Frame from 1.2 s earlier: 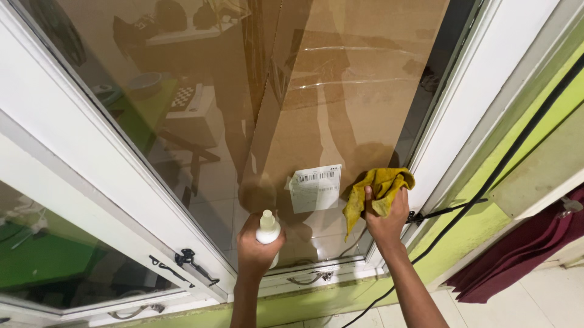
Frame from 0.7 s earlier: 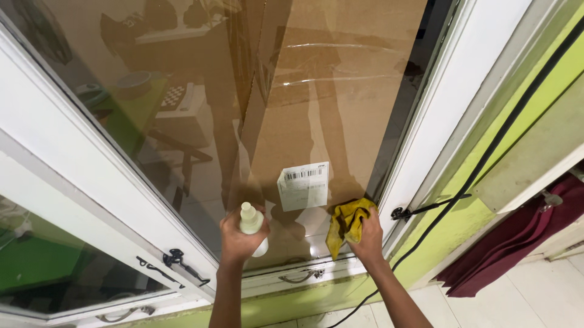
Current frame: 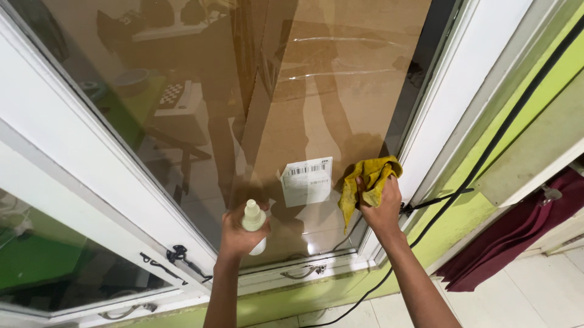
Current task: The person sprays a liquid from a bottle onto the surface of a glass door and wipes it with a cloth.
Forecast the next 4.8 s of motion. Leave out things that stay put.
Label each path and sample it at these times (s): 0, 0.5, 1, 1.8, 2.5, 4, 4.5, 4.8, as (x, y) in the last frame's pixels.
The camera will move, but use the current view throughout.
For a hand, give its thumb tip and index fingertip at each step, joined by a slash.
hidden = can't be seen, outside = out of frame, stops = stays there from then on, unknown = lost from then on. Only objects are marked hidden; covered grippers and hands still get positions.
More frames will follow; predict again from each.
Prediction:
white spray bottle: (254, 224) (254, 224) (255, 224) (254, 224) (254, 223) (213, 227) (222, 232) (223, 232)
yellow cloth: (369, 182) (356, 203) (310, 210) (364, 192) (322, 191) (320, 211) (323, 237) (280, 233)
left hand: (267, 222)/(264, 208) (267, 221)/(264, 207) (270, 222)/(266, 210) (269, 222)/(263, 209) (269, 221)/(262, 209) (227, 218)/(220, 210) (236, 227)/(228, 220) (238, 228)/(231, 220)
right hand: (357, 180)/(365, 175) (349, 202)/(361, 194) (309, 216)/(320, 201) (359, 192)/(368, 185) (318, 198)/(330, 184) (316, 217)/(327, 205) (319, 235)/(329, 229) (273, 240)/(284, 226)

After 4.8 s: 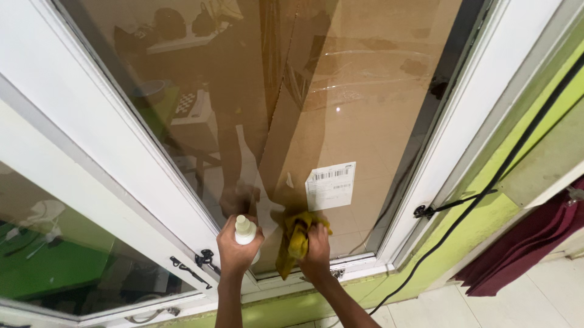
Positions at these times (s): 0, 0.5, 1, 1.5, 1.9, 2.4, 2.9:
white spray bottle: (245, 235) (246, 233) (259, 238) (279, 252) (302, 274) (306, 224) (314, 211)
yellow cloth: (298, 237) (325, 227) (362, 200) (385, 254) (368, 261) (374, 210) (365, 198)
left hand: (260, 231)/(253, 223) (259, 228)/(250, 219) (272, 233)/(253, 217) (294, 256)/(284, 231) (313, 262)/(297, 244) (323, 218)/(311, 206) (320, 207)/(314, 191)
right hand: (292, 243)/(302, 230) (317, 233)/(331, 218) (358, 198)/(375, 198) (380, 253)/(399, 250) (365, 258)/(382, 253) (373, 217)/(385, 201) (363, 205)/(374, 190)

